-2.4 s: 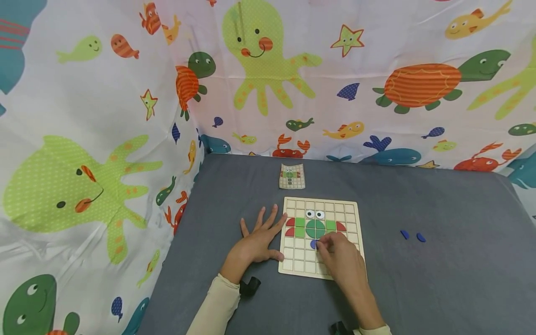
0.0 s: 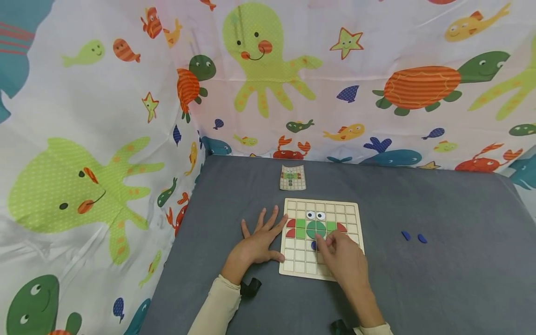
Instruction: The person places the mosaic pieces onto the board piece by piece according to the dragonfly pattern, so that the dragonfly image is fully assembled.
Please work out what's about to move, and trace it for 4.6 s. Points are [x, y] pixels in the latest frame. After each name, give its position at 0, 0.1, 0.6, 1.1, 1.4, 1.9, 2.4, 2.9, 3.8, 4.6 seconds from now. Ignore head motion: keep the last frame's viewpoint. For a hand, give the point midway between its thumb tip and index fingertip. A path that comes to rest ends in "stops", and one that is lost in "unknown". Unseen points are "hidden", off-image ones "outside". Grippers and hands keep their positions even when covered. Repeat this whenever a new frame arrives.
blue semicircle mosaic piece: [422, 238] [422, 238] [422, 238] [422, 238] [421, 237] [419, 238] [392, 235] [324, 248] [312, 254] [314, 256]
right hand: [325, 242] [332, 240] [400, 233] [423, 236] [420, 236] [419, 237] [390, 232] [327, 245] [312, 252] [313, 256]

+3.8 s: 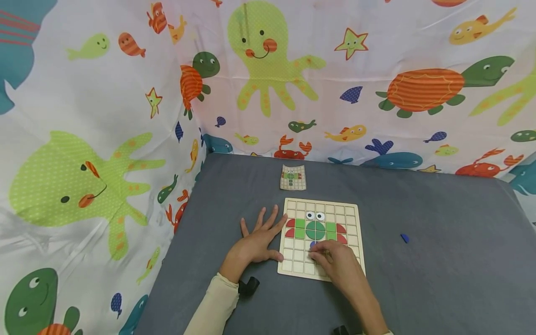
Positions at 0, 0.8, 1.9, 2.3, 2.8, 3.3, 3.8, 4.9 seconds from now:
blue semicircle mosaic piece: [405, 238] [405, 238] [405, 238] [405, 239] [401, 238] [380, 237] [327, 251] [317, 257]
right hand: [311, 252] [312, 256] [410, 238] [415, 238] [405, 238] [378, 233] [329, 251] [320, 257]

